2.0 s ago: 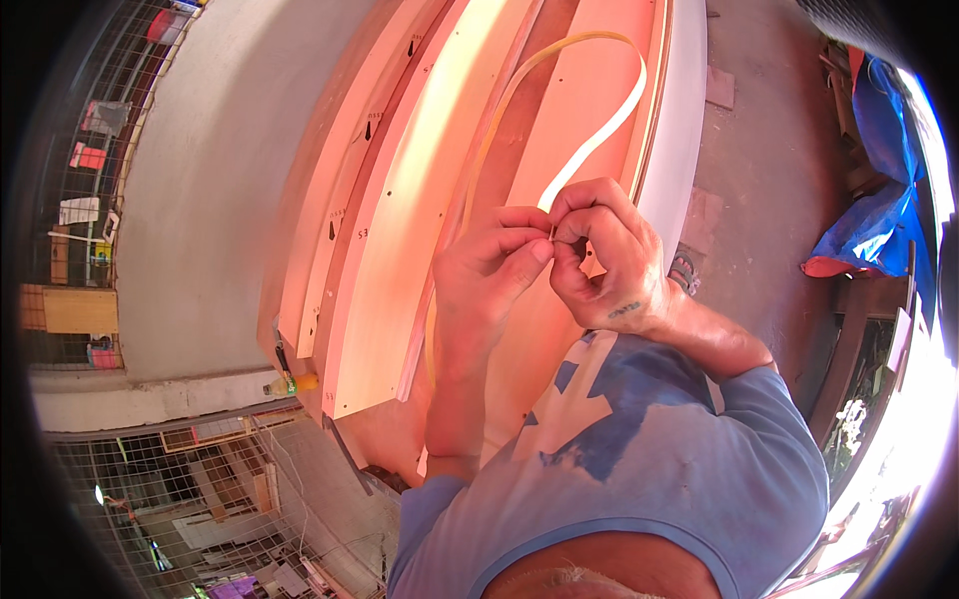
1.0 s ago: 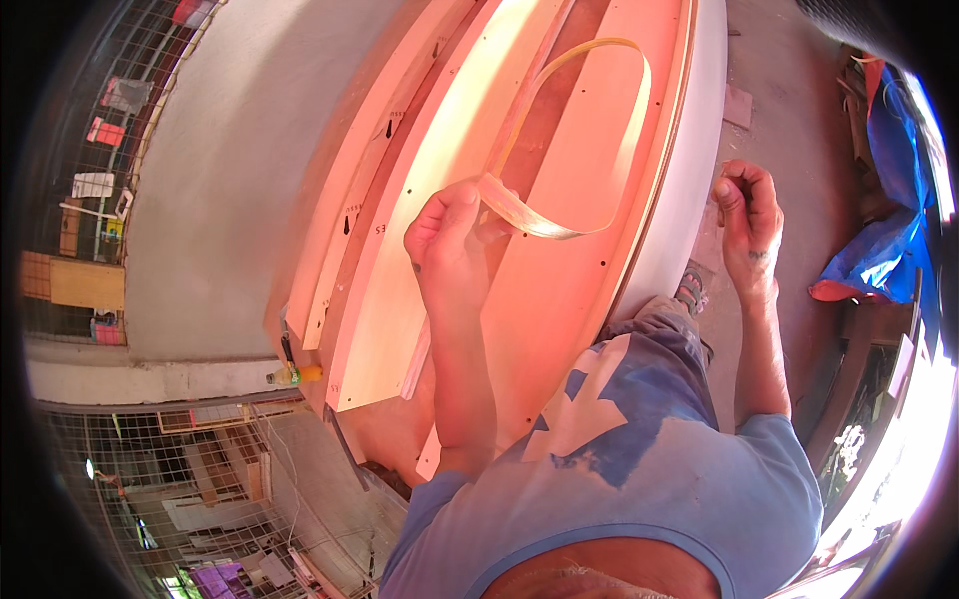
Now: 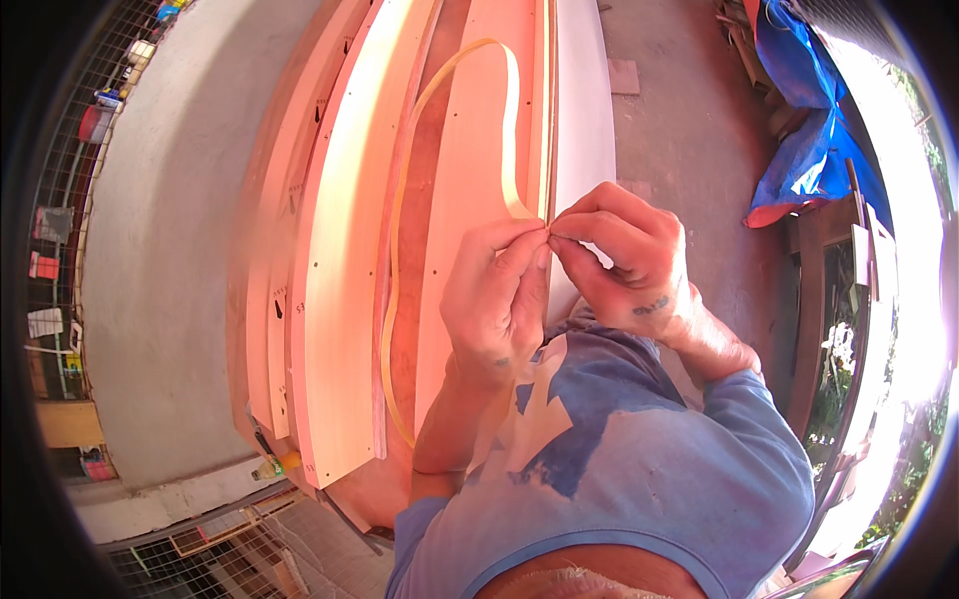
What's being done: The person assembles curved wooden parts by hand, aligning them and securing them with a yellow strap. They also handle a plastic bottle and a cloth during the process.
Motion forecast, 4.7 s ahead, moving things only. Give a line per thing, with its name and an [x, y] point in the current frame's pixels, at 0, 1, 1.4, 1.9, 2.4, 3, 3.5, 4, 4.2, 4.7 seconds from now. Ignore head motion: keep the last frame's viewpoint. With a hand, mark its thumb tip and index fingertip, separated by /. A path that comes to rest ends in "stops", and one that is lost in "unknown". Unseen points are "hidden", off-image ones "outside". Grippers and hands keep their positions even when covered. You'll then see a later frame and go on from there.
long yellow edge banding strip: [424, 99] [401, 119] [397, 107] [396, 116] [404, 114] [365, 210] [338, 254] [342, 190] [349, 176] [370, 156]
left hand: [541, 244]/[547, 229] [441, 238]/[467, 229] [428, 209]/[461, 214] [328, 206]/[362, 194] [306, 252]/[314, 238] [260, 357]/[267, 345] [471, 280]/[441, 248] [494, 268]/[478, 268] [506, 277]/[500, 288] [305, 332]/[305, 306]
right hand: [570, 241]/[561, 232] [518, 230]/[521, 223] [490, 216]/[481, 218] [621, 143]/[614, 158] [657, 209]/[655, 218] [641, 288]/[642, 286] [620, 239]/[587, 242] [523, 288]/[499, 218] [528, 239]/[523, 151] [550, 217]/[541, 212]

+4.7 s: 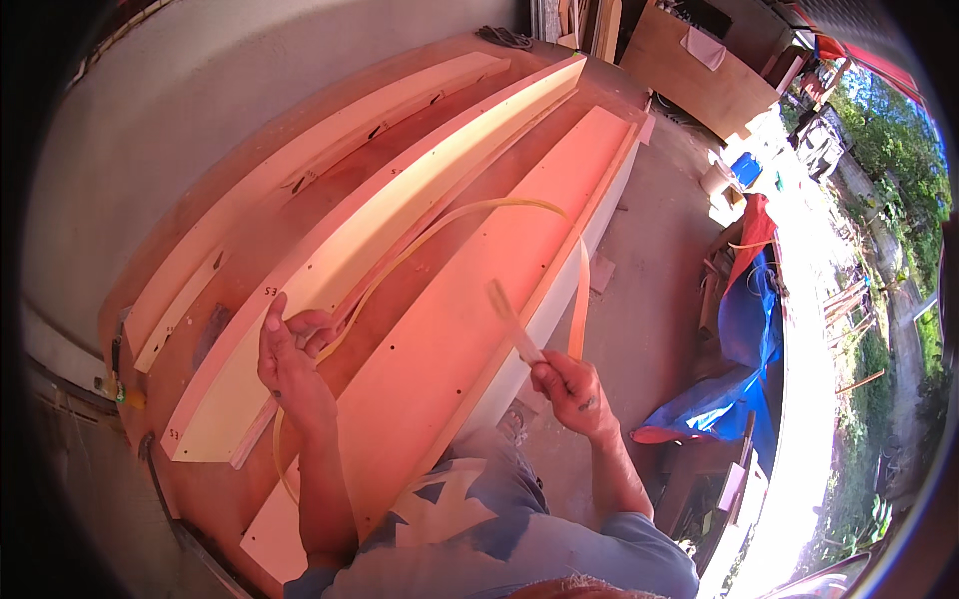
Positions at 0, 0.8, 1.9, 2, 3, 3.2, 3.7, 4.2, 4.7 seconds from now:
long yellow edge banding strip: [435, 228] [407, 246] [350, 295] [350, 294] [370, 271] [366, 269] [345, 268] [351, 283] [374, 279]
Sprite bottle of yellow glue: [123, 392] [123, 392] [123, 392] [123, 392] [123, 392] [123, 392] [120, 389] [114, 449] [226, 500]
left hand: [282, 323]/[292, 299] [312, 451]/[298, 448] [248, 440]/[249, 457] [249, 438]/[253, 457] [239, 463]/[245, 467] [188, 448]/[185, 451] [135, 377]/[115, 398] [131, 436]/[108, 437] [257, 481]/[236, 473]
right hand: [537, 369]/[527, 360] [648, 231]/[664, 231] [358, 425]/[356, 421] [359, 422]/[356, 417] [412, 423]/[387, 429] [395, 435]/[371, 433] [405, 475]/[387, 476] [405, 475]/[390, 474] [381, 434]/[369, 420]

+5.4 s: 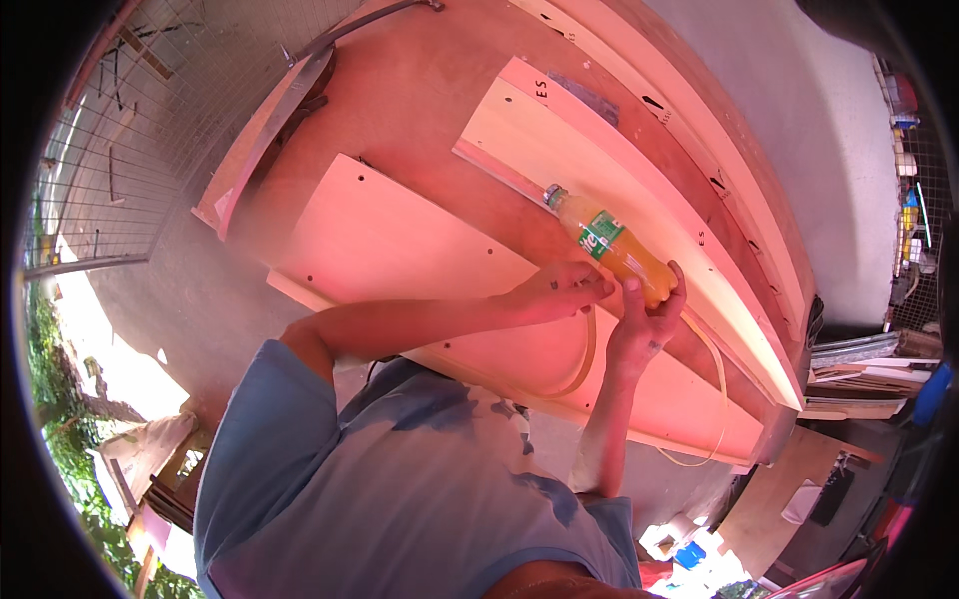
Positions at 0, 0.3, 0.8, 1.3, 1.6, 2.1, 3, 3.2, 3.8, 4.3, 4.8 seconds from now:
long yellow edge banding strip: [704, 338] [691, 323] [683, 320] [684, 324] [683, 323] [686, 327] [672, 307] [664, 301] stops
Sprite bottle of yellow glue: [611, 244] [555, 194] [526, 173] [521, 182] [533, 188] [549, 202] [530, 191] [526, 189] [557, 79] [801, 137] [468, 10]
left hand: [606, 299]/[602, 298] [611, 358]/[605, 347] [621, 358]/[617, 350] [617, 353]/[615, 347] [615, 349]/[612, 344] [608, 348]/[608, 344] [555, 317]/[557, 330] [502, 232]/[503, 238] [460, 163]/[451, 138] [404, 141]/[429, 93] [433, 39]/[410, 13]
right hand: [632, 277]/[666, 261] [575, 221]/[618, 179] [544, 201]/[573, 155] [536, 212]/[566, 171] [540, 217]/[572, 185] [558, 228]/[599, 205] [567, 225]/[564, 221] [560, 225]/[556, 219] [502, 233]/[486, 227] [498, 182]/[492, 117] [513, 239]/[506, 183]

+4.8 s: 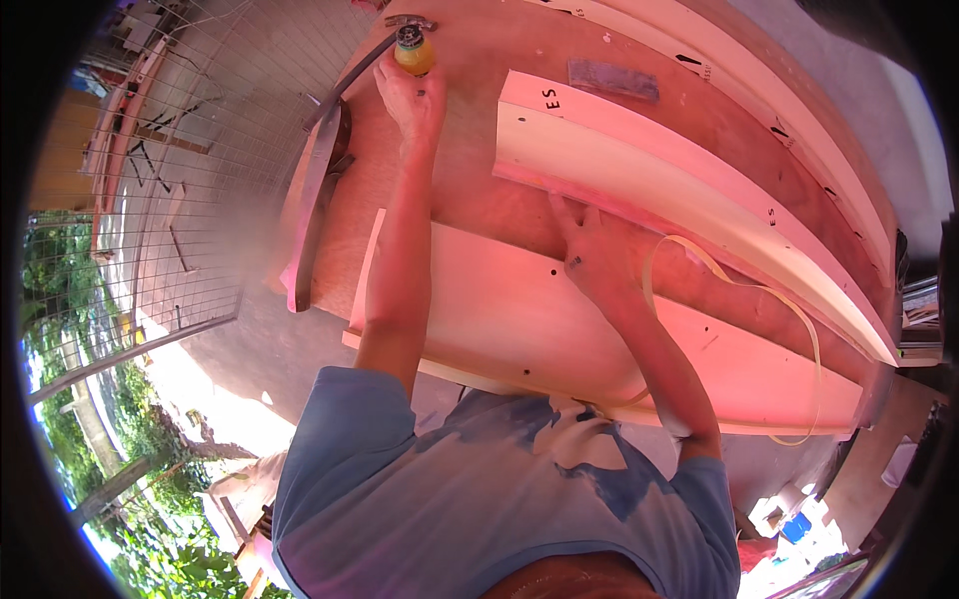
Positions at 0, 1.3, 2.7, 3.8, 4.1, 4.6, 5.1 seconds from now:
right hand: [578, 247]/[557, 191] [517, 210]/[506, 162] [530, 225]/[514, 174] [521, 224]/[507, 190] [622, 260]/[618, 209] [520, 230]/[518, 221] [571, 243]/[531, 194]

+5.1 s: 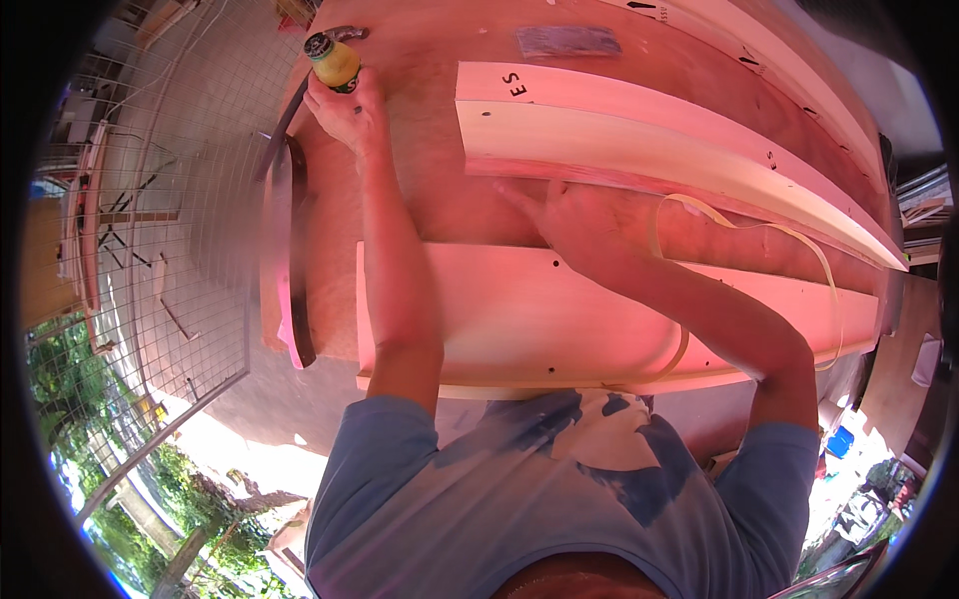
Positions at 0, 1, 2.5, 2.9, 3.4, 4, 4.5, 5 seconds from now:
long yellow edge banding strip: [749, 226] [749, 226] [749, 226] [791, 240] [780, 245] [746, 346] [741, 326] [741, 326]
Sprite bottle of yellow glue: [339, 69] [341, 65] [327, 75] [313, 83] [389, 175] [416, 209] [544, 226] [528, 199]
left hand: [367, 69]/[324, 65] [370, 66]/[326, 63] [362, 72]/[323, 73] [334, 68]/[296, 75] [425, 169]/[351, 143] [457, 218]/[404, 173] [537, 241]/[544, 188] [511, 225]/[538, 161]
right hand: [564, 224]/[511, 184] [567, 198]/[513, 171] [545, 217]/[542, 213] [734, 274]/[752, 247] [742, 268]/[758, 250] [756, 359]/[754, 327] [719, 304]/[722, 276] [681, 374]/[671, 346]

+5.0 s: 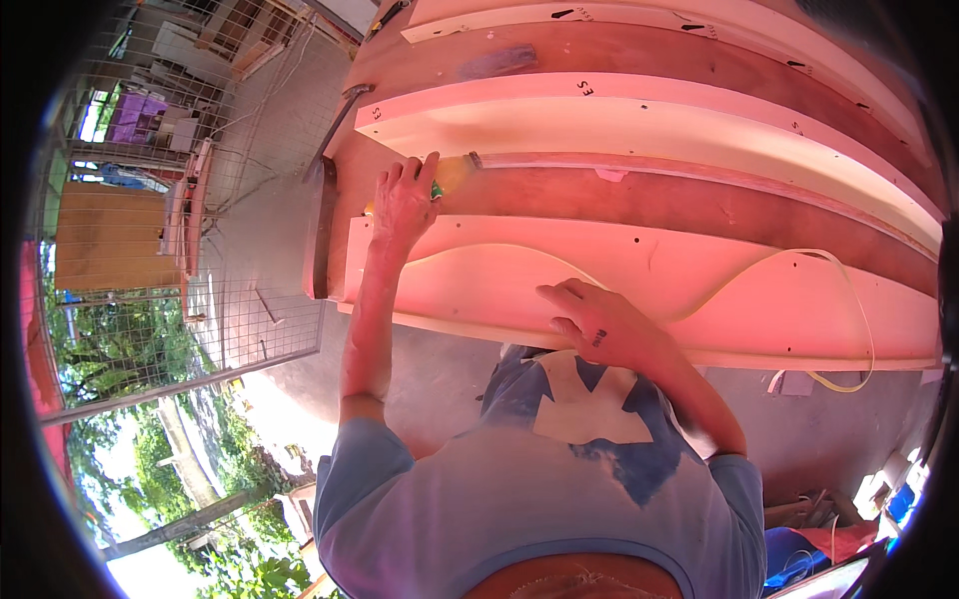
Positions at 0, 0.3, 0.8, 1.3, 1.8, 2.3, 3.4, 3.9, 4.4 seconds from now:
Sprite bottle of yellow glue: [437, 181] [441, 173] [531, 168] [543, 168] [526, 168] [528, 170] [538, 182] [538, 184] [513, 181]
left hand: [432, 201]/[435, 154] [433, 192]/[434, 160] [513, 190]/[534, 145] [529, 195]/[538, 151] [510, 193]/[523, 150] [512, 193]/[525, 150] [535, 199]/[533, 157] [545, 204]/[529, 171] [509, 204]/[505, 162]
right hand: [559, 322]/[544, 291] [629, 340]/[618, 308] [669, 341]/[653, 310] [688, 344]/[667, 316] [708, 345]/[681, 311] [714, 342]/[686, 307] [610, 197]/[584, 160] [617, 206]/[589, 170] [605, 209]/[582, 169]

